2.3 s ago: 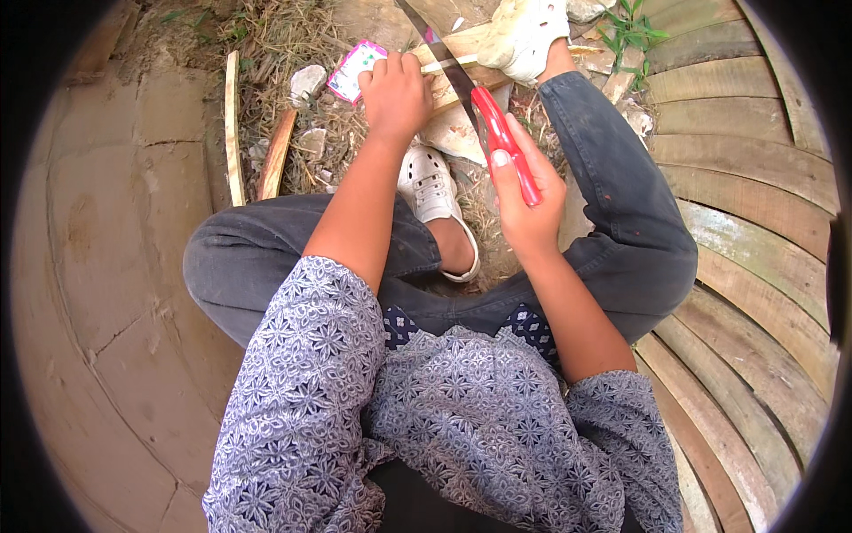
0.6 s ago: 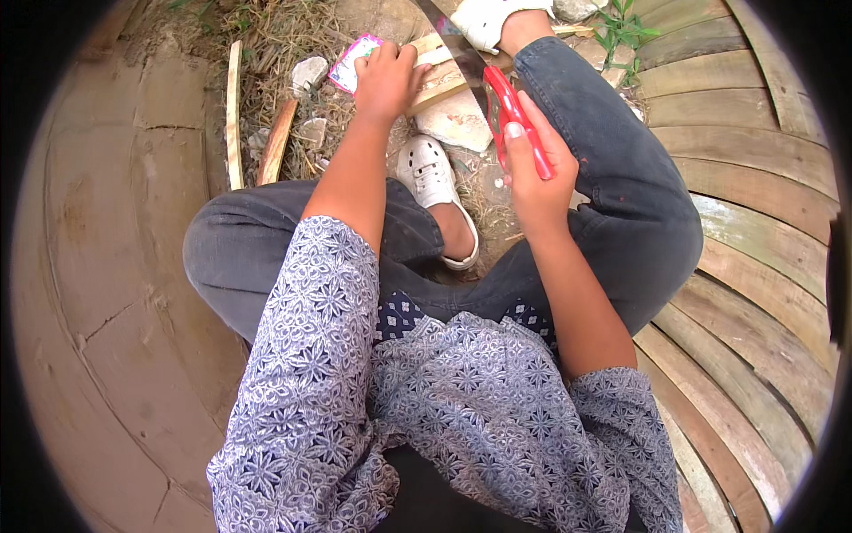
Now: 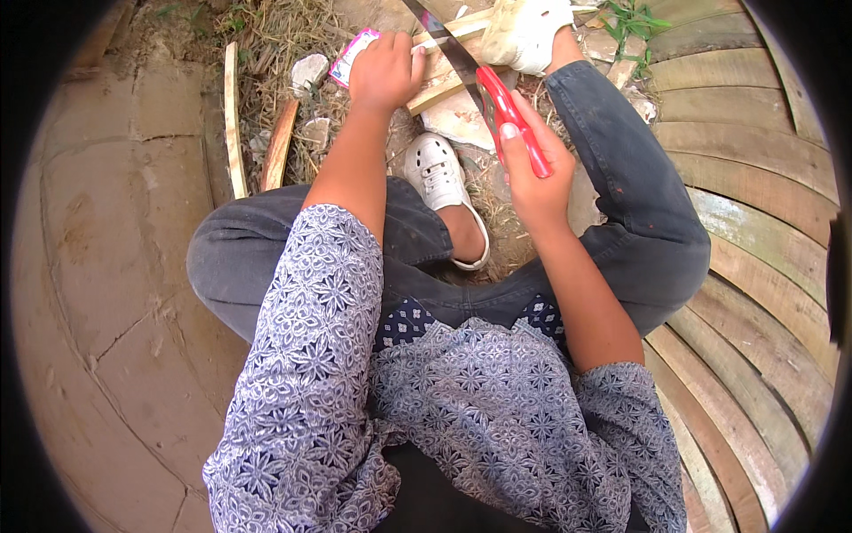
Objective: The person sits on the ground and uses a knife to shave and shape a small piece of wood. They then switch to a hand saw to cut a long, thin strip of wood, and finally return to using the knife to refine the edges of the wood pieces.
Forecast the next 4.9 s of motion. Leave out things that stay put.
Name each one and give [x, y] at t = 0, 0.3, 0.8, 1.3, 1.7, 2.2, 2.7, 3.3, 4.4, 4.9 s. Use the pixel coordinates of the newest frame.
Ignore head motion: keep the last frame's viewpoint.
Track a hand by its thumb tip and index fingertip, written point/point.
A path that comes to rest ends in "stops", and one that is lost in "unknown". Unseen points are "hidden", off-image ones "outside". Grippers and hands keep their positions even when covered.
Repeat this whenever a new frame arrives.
hand saw with red handle: [474, 73] [466, 68] [468, 68] [461, 57] [456, 52] [454, 53] [485, 110] [455, 40] [509, 125] [490, 97]
right hand: [503, 130]/[513, 97] [494, 120]/[502, 87] [496, 119]/[503, 84] [478, 103]/[489, 73] [473, 96]/[485, 68] [472, 104]/[482, 72] [510, 177]/[522, 137] [479, 79]/[486, 51] [541, 185]/[551, 147] [528, 155]/[536, 119]

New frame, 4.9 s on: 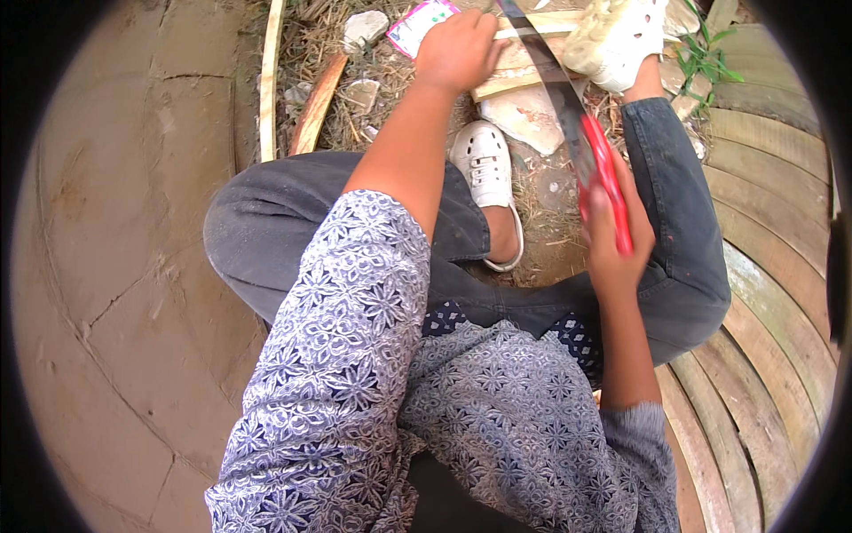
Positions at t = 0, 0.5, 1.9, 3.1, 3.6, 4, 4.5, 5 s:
hand saw with red handle: [572, 113] [560, 81] [561, 83] [551, 72] [552, 72] [547, 76] [558, 84] [547, 86]
left hand: [507, 43]/[487, 33] [502, 40]/[483, 29] [494, 40]/[477, 27] [493, 30]/[468, 29] [481, 28]/[464, 36] [500, 33]/[473, 25] [500, 42]/[483, 28] [494, 49]/[479, 40]
right hand: [597, 185]/[612, 149] [581, 136]/[594, 105] [570, 148]/[588, 112] [571, 144]/[586, 105] [579, 145]/[592, 107] [561, 143]/[579, 104] [570, 146]/[587, 112] [564, 147]/[579, 115]

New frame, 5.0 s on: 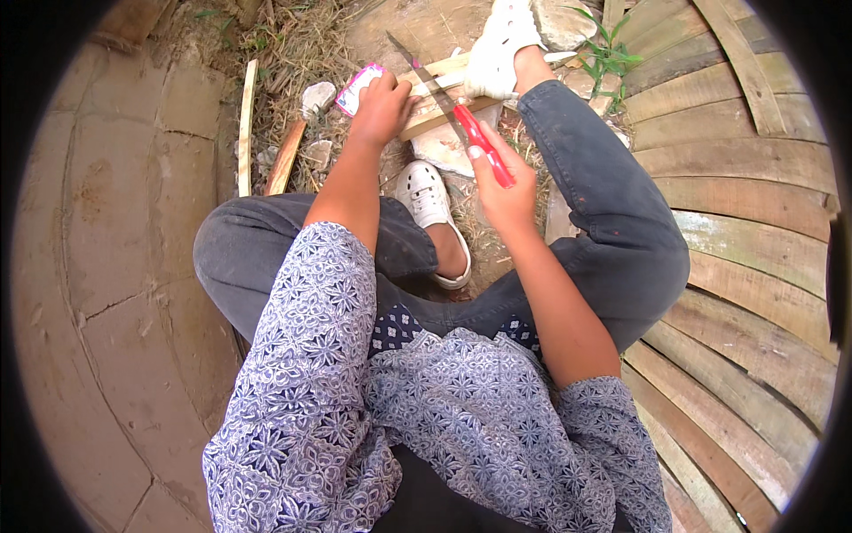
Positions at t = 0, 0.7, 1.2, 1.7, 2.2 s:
right hand: [472, 151]/[481, 125] [486, 148]/[495, 118] stops

